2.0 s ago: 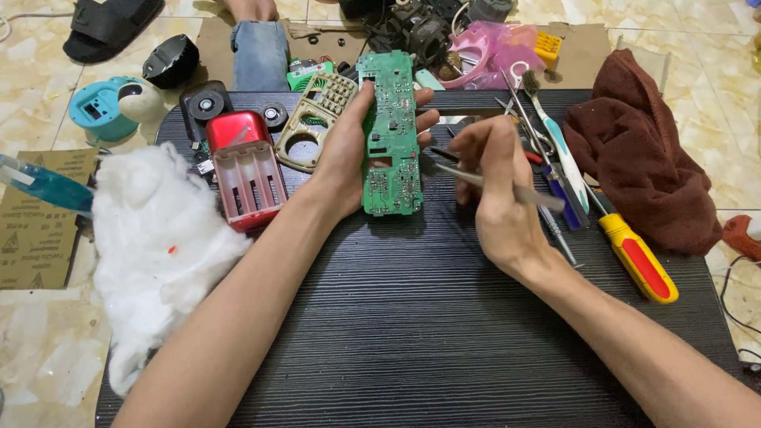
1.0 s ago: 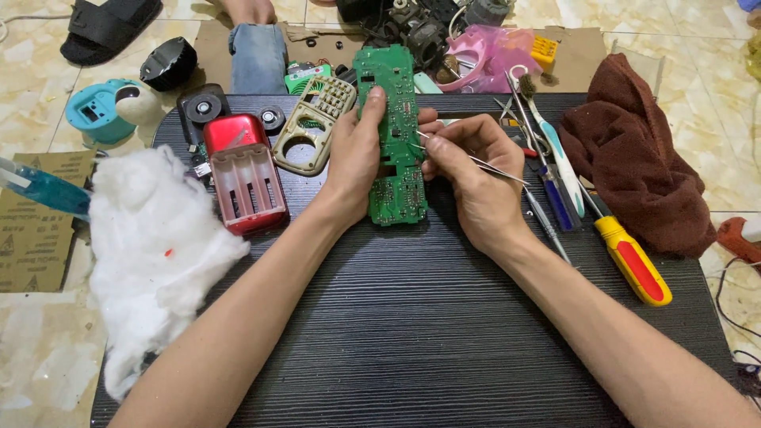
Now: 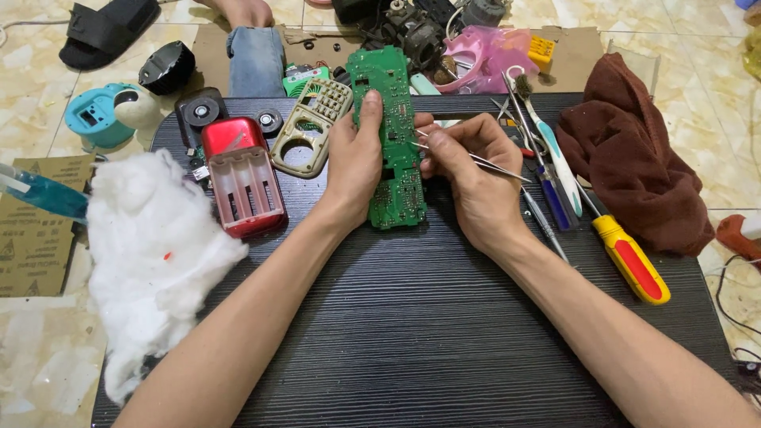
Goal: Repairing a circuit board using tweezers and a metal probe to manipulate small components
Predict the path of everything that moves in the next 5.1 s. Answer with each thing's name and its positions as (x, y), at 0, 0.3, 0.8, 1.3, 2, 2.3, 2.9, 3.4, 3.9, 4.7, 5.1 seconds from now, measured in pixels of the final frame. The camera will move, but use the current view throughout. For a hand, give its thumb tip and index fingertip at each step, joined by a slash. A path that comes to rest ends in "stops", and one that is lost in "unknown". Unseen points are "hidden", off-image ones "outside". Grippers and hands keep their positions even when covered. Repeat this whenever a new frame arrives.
green circuit board: (392, 138) (394, 139) (394, 140) (394, 144) (394, 140) (393, 141) (394, 144) (395, 146) (404, 147) (400, 150) (414, 148)
left hand: (374, 92)/(408, 115) (375, 94)/(407, 117) (372, 95)/(409, 118) (373, 97)/(406, 114) (375, 93)/(404, 112) (375, 95)/(407, 112) (382, 95)/(407, 115) (394, 114)/(392, 101) (418, 126)/(412, 108) (400, 128)/(399, 98) (403, 130)/(406, 105)
right hand: (431, 137)/(442, 140) (426, 140)/(439, 142) (425, 147)/(436, 151) (418, 149)/(432, 156) (431, 133)/(440, 139) (422, 140)/(434, 144) (430, 134)/(439, 141) (430, 139)/(437, 140) (429, 140)/(434, 144) (431, 157)/(431, 149) (441, 154)/(440, 144)

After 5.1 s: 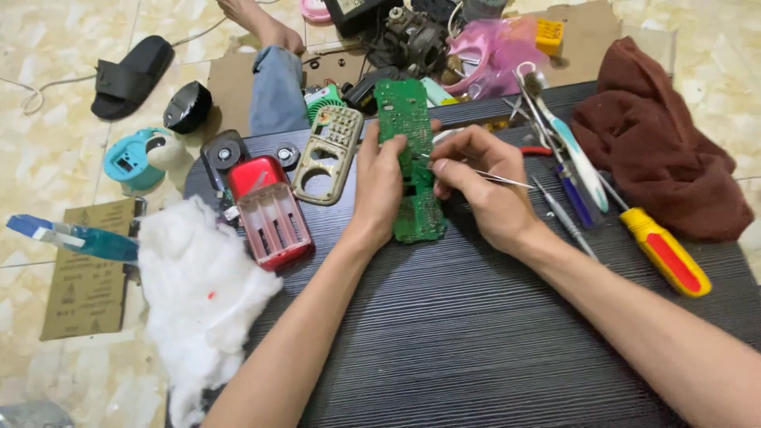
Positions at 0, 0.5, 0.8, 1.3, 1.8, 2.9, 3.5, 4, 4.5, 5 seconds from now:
green circuit board: (411, 160) (409, 179) (401, 184) (395, 181) (394, 183) (401, 181) (403, 177) (407, 175) (404, 180) (404, 181)
metal tweezers: (478, 172) (476, 169) (474, 165) (469, 161) (470, 167) (464, 166) (464, 168) (468, 166) (469, 160) (468, 160)
left hand: (400, 144)/(403, 119) (405, 157)/(412, 135) (426, 173)/(425, 135) (421, 169)/(419, 136) (423, 173)/(420, 153) (426, 173)/(423, 145) (424, 163)/(419, 140) (425, 159)/(420, 142) (429, 162)/(424, 148) (429, 157)/(423, 148)
right hand: (436, 166)/(436, 157) (438, 154)/(447, 145) (432, 154)/(444, 144) (422, 164)/(429, 142) (436, 152)/(430, 142) stops

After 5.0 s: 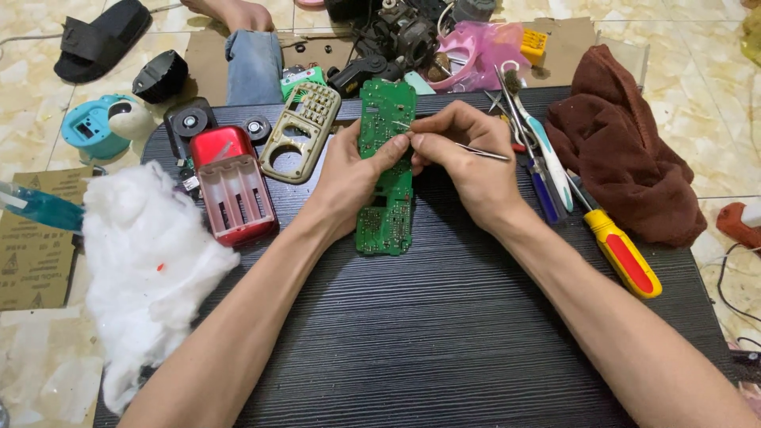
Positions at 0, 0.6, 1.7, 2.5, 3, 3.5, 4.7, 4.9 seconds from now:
metal tweezers: (453, 144) (450, 148) (451, 156) (456, 157) (453, 159) (462, 150) (465, 159) (454, 152)
left hand: (413, 141)/(407, 133) (410, 143)/(405, 130) (413, 155)/(408, 137) (410, 154)/(410, 136) (417, 158)/(411, 131) (410, 155)/(404, 141) (389, 123)/(386, 118) (387, 132)/(385, 115)
right hand: (415, 140)/(415, 127) (412, 138)/(413, 129) (410, 136)/(413, 134) (413, 134)/(417, 135) (414, 133)/(419, 134) (414, 134)/(424, 129) (464, 125)/(431, 137) (458, 146)/(430, 128)

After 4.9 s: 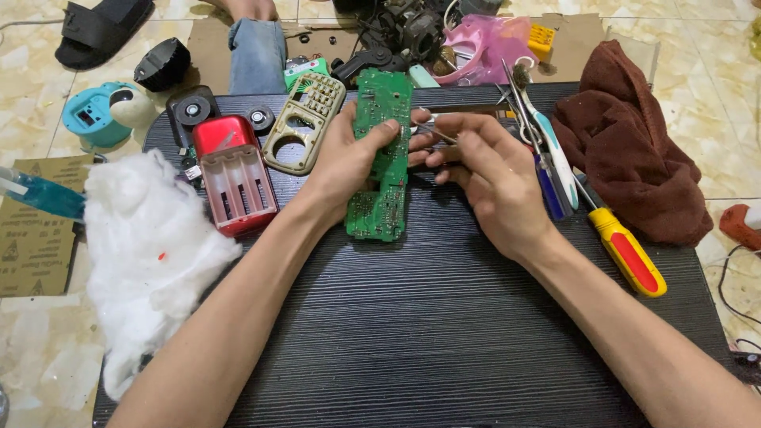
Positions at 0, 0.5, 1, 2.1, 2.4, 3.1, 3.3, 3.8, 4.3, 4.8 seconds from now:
green circuit board: (382, 155) (390, 166) (380, 157) (362, 159) stops
metal tweezers: (461, 145) (429, 153) (433, 163) stops
left hand: (394, 125)/(392, 108) (414, 167)/(419, 117) (381, 95)/(417, 116) (376, 81)/(421, 94) (378, 80)/(422, 97) stops
right hand: (466, 139)/(438, 121) (418, 150)/(416, 146) (418, 149)/(418, 154) (411, 147)/(419, 158) (409, 147)/(419, 157) (411, 146)/(424, 156) (410, 147)/(424, 155) (410, 147)/(428, 158) (411, 146)/(431, 157) (405, 145)/(427, 157)

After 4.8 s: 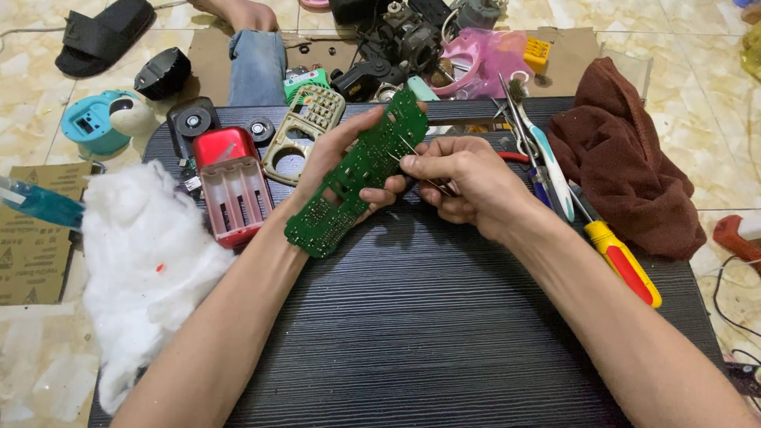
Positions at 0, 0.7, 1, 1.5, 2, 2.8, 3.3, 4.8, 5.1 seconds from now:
green circuit board: (359, 171) (356, 171) (356, 172) (353, 172) (351, 173) (349, 175) (352, 173) (365, 181) (375, 182)
metal tweezers: (424, 170) (420, 170) (420, 170) (418, 168) (416, 162) (416, 160) (416, 159) (440, 144) (427, 151)
left hand: (379, 93)/(418, 106) (379, 92)/(419, 112) (378, 91)/(412, 114) (380, 96)/(412, 118) (379, 103)/(413, 125) (379, 104)/(413, 126) (375, 98)/(413, 125) (363, 118)/(393, 118) (359, 112)/(385, 119)
right hand: (402, 156)/(424, 167) (402, 156)/(423, 168) (399, 159)/(421, 172) (401, 156)/(426, 169) (398, 162)/(416, 172) (395, 161)/(416, 170) (392, 158)/(413, 170) (417, 145)/(410, 142) (412, 152)/(402, 148)

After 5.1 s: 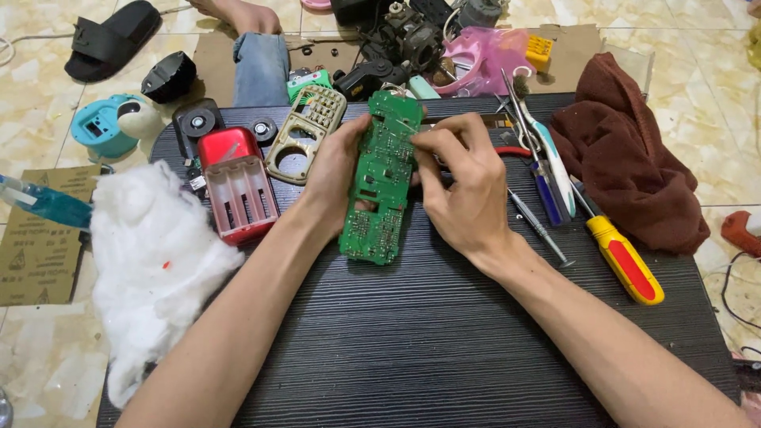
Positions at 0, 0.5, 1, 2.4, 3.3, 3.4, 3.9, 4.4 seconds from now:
green circuit board: (382, 177) (393, 170) (397, 173) stops
left hand: (368, 107)/(393, 114) (420, 156)/(410, 117) (427, 152)/(422, 125) (427, 146)/(421, 133) (427, 149)/(424, 139) (428, 150)/(424, 138) (427, 150)/(424, 144) (422, 146)/(419, 144)
right hand: (420, 146)/(411, 142) (428, 146)/(420, 133) (432, 149)/(425, 144) (430, 143)/(421, 140) (429, 144)/(424, 142) stops

